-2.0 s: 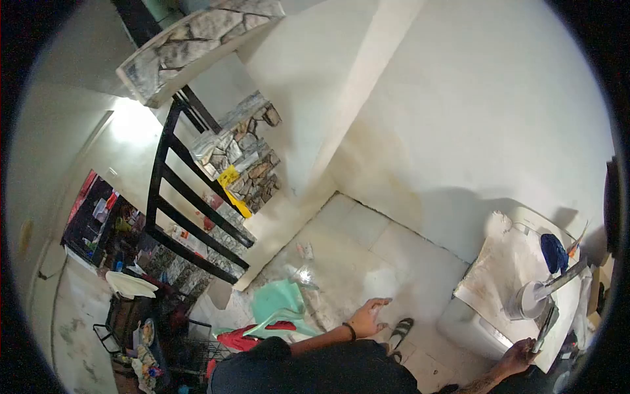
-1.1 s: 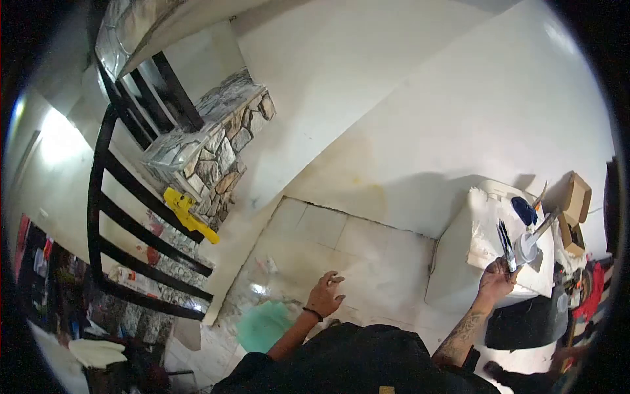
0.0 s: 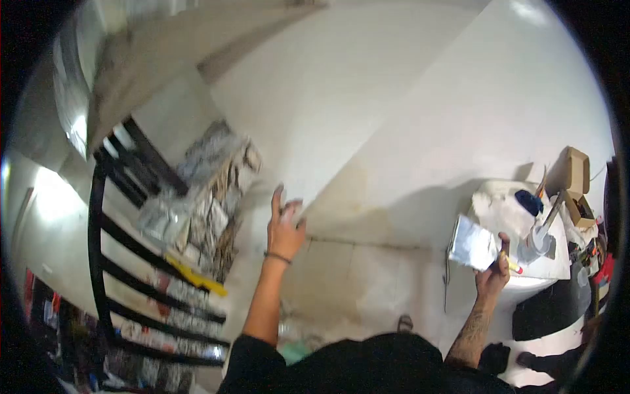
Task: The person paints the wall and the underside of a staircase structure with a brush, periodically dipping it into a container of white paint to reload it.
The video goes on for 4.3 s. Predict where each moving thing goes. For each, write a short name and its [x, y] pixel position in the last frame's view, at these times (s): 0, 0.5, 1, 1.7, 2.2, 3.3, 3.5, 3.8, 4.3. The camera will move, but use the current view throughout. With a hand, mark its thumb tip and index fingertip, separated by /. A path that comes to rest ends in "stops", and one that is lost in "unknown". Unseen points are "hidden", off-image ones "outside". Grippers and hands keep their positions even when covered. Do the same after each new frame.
wide paintbrush with yellow, red-tipped handle: [484, 252] [542, 107] outside outside outside outside outside outside outside
left hand: [302, 220]/[299, 202] [345, 314]/[345, 301] [337, 336]/[332, 324] [333, 338]/[329, 327] [331, 340]/[327, 330] [333, 342]/[329, 332] stops
right hand: [506, 254]/[502, 234] [555, 127]/[562, 107] outside outside outside outside outside outside outside

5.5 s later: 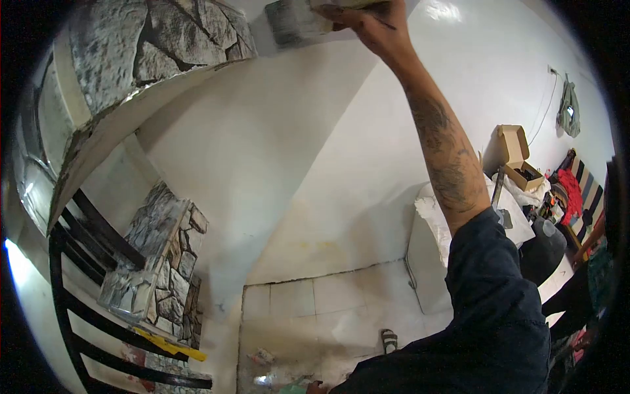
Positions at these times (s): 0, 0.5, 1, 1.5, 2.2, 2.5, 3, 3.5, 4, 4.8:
wide paintbrush with yellow, red-tipped handle: [317, 13] [322, 2] [336, 0] [373, 2] [313, 2] [427, 6] [360, 6] outside [418, 5] outside
left hand: [328, 385]/[321, 378] [327, 381]/[319, 373] [325, 377]/[317, 369] [322, 379]/[315, 371] [323, 364]/[317, 357] [317, 382]/[316, 374] [330, 368]/[324, 360] [321, 368]/[317, 360] [330, 370]/[325, 363] [333, 368]/[328, 363]
right hand: [324, 7]/outside outside outside outside outside [434, 5]/outside [366, 1]/outside outside [420, 2]/outside outside

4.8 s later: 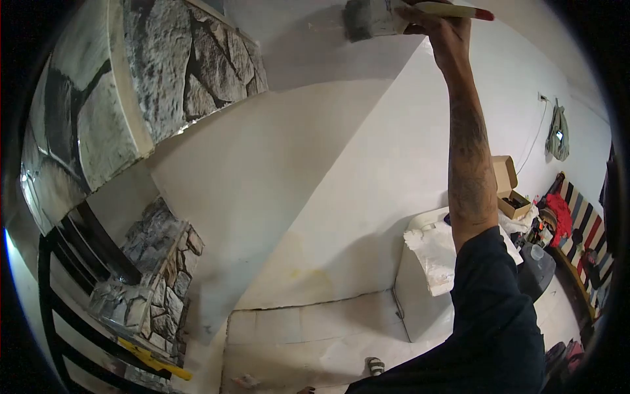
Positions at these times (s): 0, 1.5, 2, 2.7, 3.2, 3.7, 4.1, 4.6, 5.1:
wide paintbrush with yellow, red-tipped handle: [399, 14] [307, 11] [298, 5] [352, 6] outside [341, 6] [410, 20] [442, 230] [344, 341]
left hand: [321, 393]/[316, 388] outside/[321, 388] [320, 390]/[315, 381] [322, 391]/[318, 384] [309, 386]/[305, 379] [306, 386]/[301, 379] outside/[306, 390] [318, 393]/[313, 385] [351, 348]/[345, 334]
right hand: [401, 8]/[406, 5] outside outside outside outside outside [419, 1]/outside [425, 252]/[433, 231] [350, 346]/[346, 335]

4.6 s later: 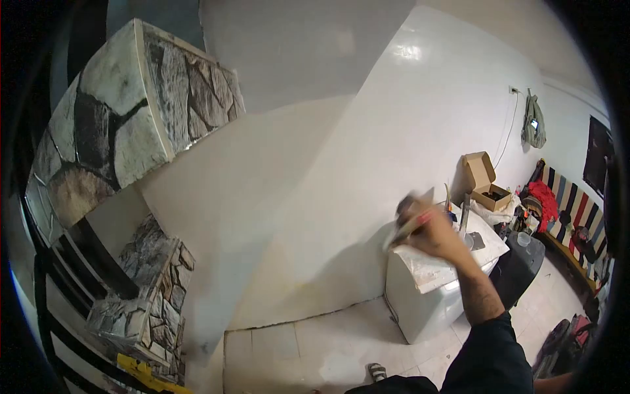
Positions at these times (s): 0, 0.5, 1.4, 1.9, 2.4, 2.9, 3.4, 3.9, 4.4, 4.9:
wide paintbrush with yellow, red-tipped handle: [411, 223] [337, 344] [397, 94] [270, 30] [266, 42] [294, 56] [341, 45] [376, 29] [306, 39] [341, 37]
left hand: outside/[315, 393] [345, 348]/[337, 336] [330, 346]/[322, 331] [324, 375]/[319, 364] [325, 373]/[321, 364] [330, 370]/[327, 361] [335, 370]/[332, 362] [333, 374]/[330, 364] stops
right hand: [399, 245]/[403, 225] [345, 348]/[340, 338] [397, 100]/[403, 83] [283, 14]/[278, 6] [277, 30]/[271, 21] [316, 154]/[317, 136] [320, 159]/[327, 154] [375, 0]/[385, 4] [305, 17]/[316, 21] [343, 20]/[346, 20]

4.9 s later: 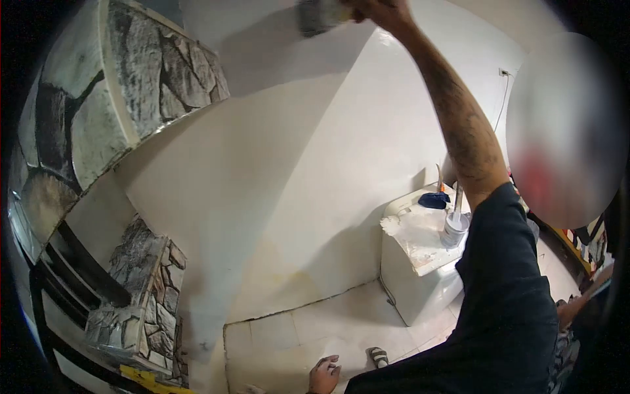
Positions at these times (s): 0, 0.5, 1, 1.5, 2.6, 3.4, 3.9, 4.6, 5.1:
wide paintbrush with yellow, red-tipped handle: [333, 12] [315, 10] [266, 18] [298, 9] [325, 12] [246, 13] [251, 23] [259, 36] [261, 18]
left hand: [339, 367]/[337, 358] [321, 368]/[319, 361] [324, 367]/[322, 359] [324, 383]/[320, 376] [333, 380]/[330, 372] [338, 360]/[336, 350] [338, 363]/[336, 354] [345, 370]/[344, 361] [345, 371]/[343, 361]
right hand: outside outside outside [286, 11]/[288, 1] outside outside [258, 12]/[259, 9] [254, 43]/[258, 34] [254, 25]/[254, 11]

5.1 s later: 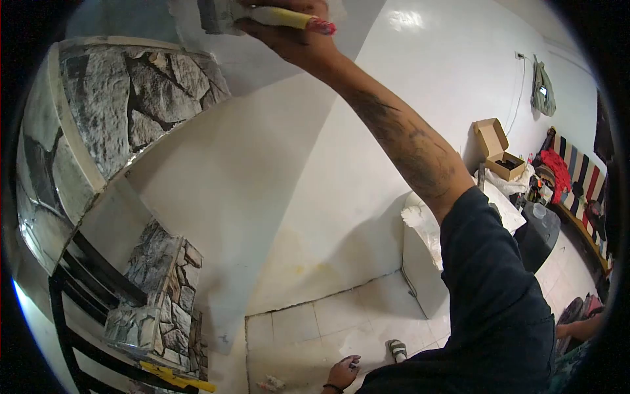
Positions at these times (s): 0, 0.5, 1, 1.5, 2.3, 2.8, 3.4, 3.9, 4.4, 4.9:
wide paintbrush with yellow, red-tipped handle: [246, 14] [243, 40] [247, 48] [253, 50] [255, 49] [270, 21] [255, 20] outside outside outside
left hand: [359, 367]/[358, 357] [359, 369]/[357, 360] [358, 370]/[357, 361] [358, 370]/[357, 361] [355, 370]/[355, 361] [354, 369]/[353, 360] [340, 364]/[339, 354] [333, 367]/[332, 359] [331, 372]/[328, 364] [351, 368]/[351, 358]
right hand: [240, 23]/[238, 8] [241, 51]/[234, 32] [246, 59]/[239, 42] [251, 64]/[240, 44] [253, 54]/[250, 41] outside outside outside outside outside

